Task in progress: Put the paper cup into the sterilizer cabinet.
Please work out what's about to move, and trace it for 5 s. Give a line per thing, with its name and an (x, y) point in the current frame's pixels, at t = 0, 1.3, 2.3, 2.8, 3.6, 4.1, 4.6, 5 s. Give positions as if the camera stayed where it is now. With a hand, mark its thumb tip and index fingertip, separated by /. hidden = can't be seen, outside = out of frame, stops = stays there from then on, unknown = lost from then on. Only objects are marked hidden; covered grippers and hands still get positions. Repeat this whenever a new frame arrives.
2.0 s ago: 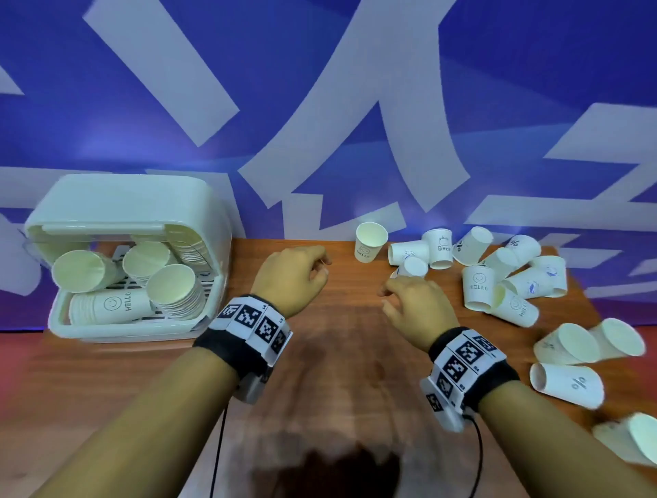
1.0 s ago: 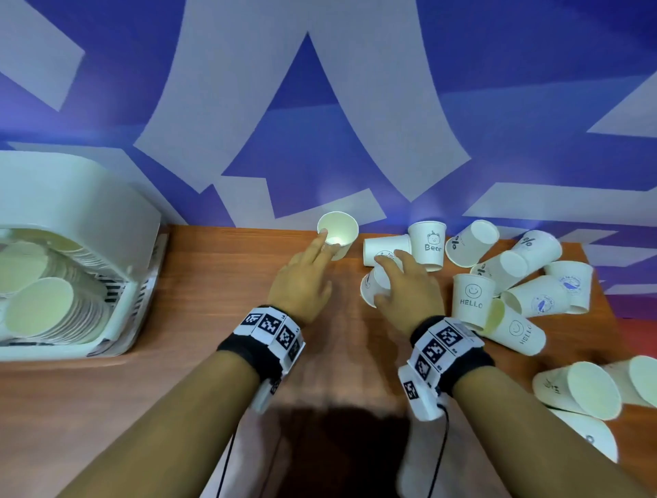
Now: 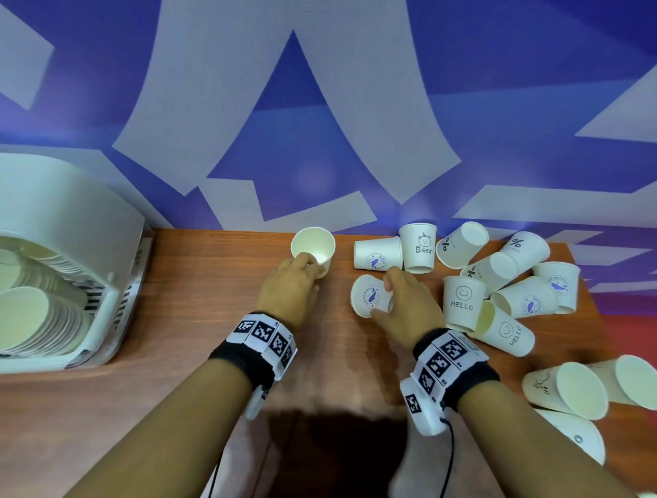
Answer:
white HELLO paper cup: (313, 251) outside (30, 314) hidden hidden hidden hidden hidden
paper cup with blue logo: (371, 297) (50, 368) outside outside outside (8, 285) (21, 267) (19, 273)
stack of paper cups: (39, 322) (39, 322) (39, 322) (39, 322) (32, 317) (39, 293) (45, 277) (42, 283)
stack of paper cups: (20, 274) (20, 274) (20, 274) (13, 275) (43, 270) (37, 273) (21, 271) (22, 276)
left hand: (316, 282)/(324, 265) outside outside outside outside outside outside outside
right hand: (372, 312)/(386, 291) (84, 383)/(111, 369) (3, 337)/(17, 323) outside (34, 335)/(41, 327) (52, 317)/(38, 310) (56, 304)/(39, 281) (58, 312)/(43, 293)

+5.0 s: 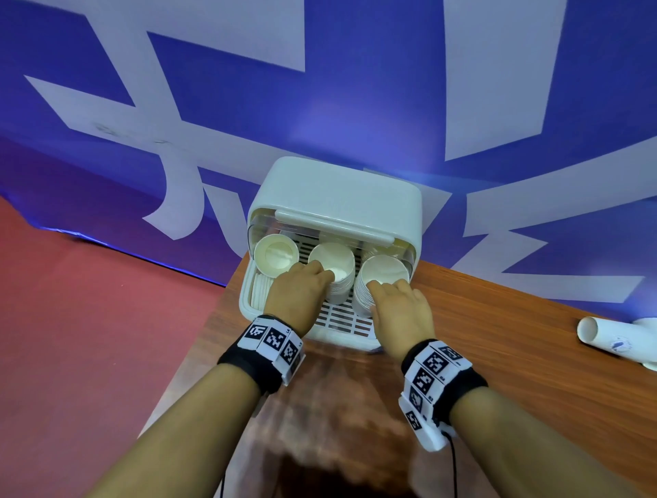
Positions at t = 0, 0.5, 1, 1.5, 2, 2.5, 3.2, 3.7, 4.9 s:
stack of paper cups: (333, 269) (342, 266) (342, 272) (345, 272) (341, 260) stops
left hand: (315, 298)/(321, 292) (327, 286)/(337, 278) (324, 263)/(335, 243) (337, 258)/(341, 247) (336, 256)/(329, 245) (344, 265)/(342, 259) (317, 286)/(325, 275) (390, 333)/(391, 331) outside
right hand: (382, 310)/(368, 290) (381, 314)/(370, 289) (371, 311)/(369, 282) (373, 310)/(370, 282) (373, 310)/(369, 285) (387, 313)/(369, 291) (379, 309)/(374, 280) (448, 343)/(443, 319) outside

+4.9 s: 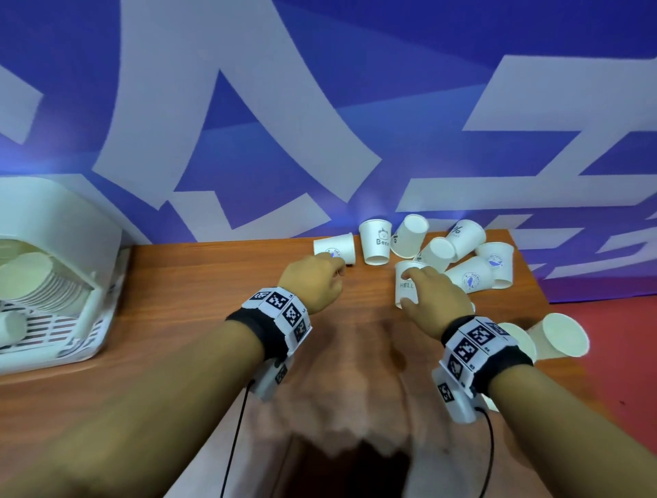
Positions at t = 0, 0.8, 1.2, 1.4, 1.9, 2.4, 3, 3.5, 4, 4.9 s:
paper cup with blue logo: (335, 249) (331, 246) (323, 245) (337, 259) (236, 279) (34, 350) outside outside (2, 327) outside
white HELLO paper cup: (408, 284) (407, 292) (405, 304) (397, 289) (320, 287) (147, 340) (66, 344) (99, 333) (72, 344) (10, 313)
left hand: (339, 277)/(343, 272) (340, 278)/(354, 252) (315, 273)/(325, 257) (311, 271)/(320, 256) (243, 291)/(237, 285) (11, 359)/(24, 348) outside outside outside/(6, 331) outside
right hand: (402, 296)/(405, 273) (407, 287)/(402, 262) (406, 291)/(401, 275) (405, 294)/(396, 279) (322, 299)/(318, 292) (121, 361)/(132, 356) (11, 371)/(34, 371) (53, 350)/(71, 352) (13, 363)/(35, 359) outside

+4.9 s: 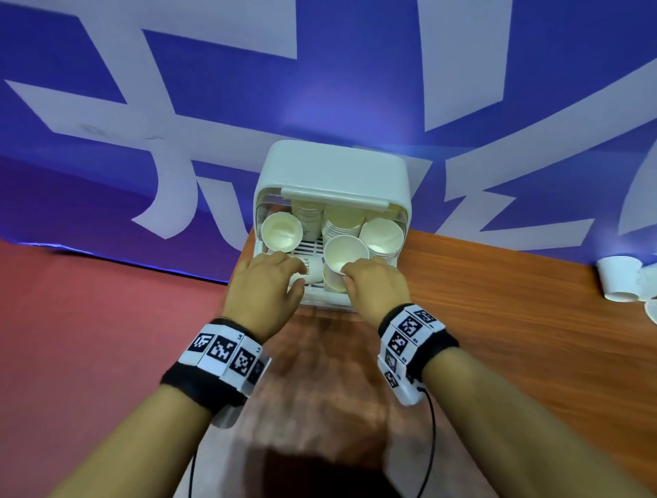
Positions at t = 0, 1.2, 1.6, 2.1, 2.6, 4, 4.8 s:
paper cup with percent sign: outside outside outside outside outside outside (625, 393)
left hand: (303, 279)/(304, 271) outside outside outside outside outside outside/(649, 383)
right hand: (348, 274)/(347, 277) outside outside outside outside outside outside

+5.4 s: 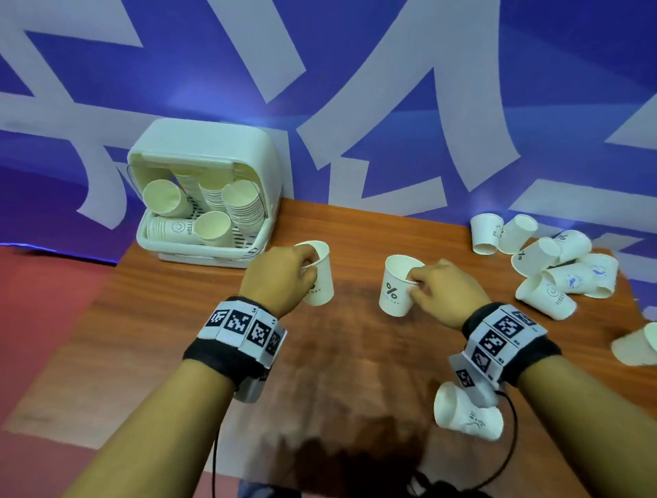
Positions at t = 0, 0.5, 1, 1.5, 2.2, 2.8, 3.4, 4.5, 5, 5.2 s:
paper cup with percent sign: (317, 272) (320, 270) (370, 268) (249, 238) (204, 216) (192, 216) hidden hidden hidden hidden
paper cup with percent sign: (399, 284) (398, 285) (429, 280) (351, 255) (313, 247) (226, 203) (207, 218) (215, 225) stops
paper cup with animal drawing: (468, 413) (468, 413) (468, 413) (468, 413) (468, 413) (468, 413) (468, 413) (468, 413) (595, 455) (622, 400)
left hand: (312, 266)/(317, 259) (315, 263)/(321, 260) (363, 264)/(366, 258) (248, 237)/(247, 236) (209, 223)/(210, 224) (173, 204)/(180, 198) (171, 210)/(177, 206) (442, 385)/(437, 379) (477, 434)/(478, 432) (477, 387)/(486, 381)
right hand: (413, 287)/(418, 293) (413, 287)/(419, 293) (442, 281)/(440, 282) (363, 256)/(365, 259) (320, 245)/(322, 247) (230, 212)/(232, 215) (214, 221)/(210, 215) (491, 317)/(486, 314) (540, 344)/(533, 342) (547, 339)/(542, 338)

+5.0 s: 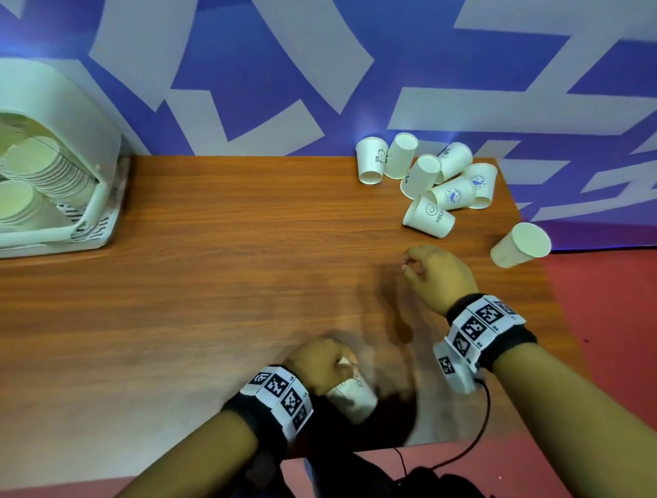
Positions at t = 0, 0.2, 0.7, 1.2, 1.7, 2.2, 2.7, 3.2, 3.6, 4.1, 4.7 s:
paper cup with animal drawing: (352, 393) (349, 330) (355, 218) (331, 218) (198, 212) outside outside outside outside outside hidden
white HELLO paper cup: (429, 217) (429, 217) (419, 214) (406, 240) (319, 210) (156, 193) (97, 193) (107, 184) (103, 190) (19, 177) (29, 201)
left hand: (352, 368)/(358, 364) (347, 323)/(358, 315) (354, 221)/(366, 210) (329, 222)/(338, 210) (213, 216)/(211, 198) outside outside outside outside/(19, 215) outside outside
right hand: (405, 266)/(401, 265) (413, 259)/(410, 259) (425, 228)/(418, 197) (408, 248)/(410, 224) (309, 218)/(317, 224) (113, 201)/(119, 203) (27, 195)/(37, 192) (39, 182)/(50, 183) (31, 187)/(42, 186) outside outside

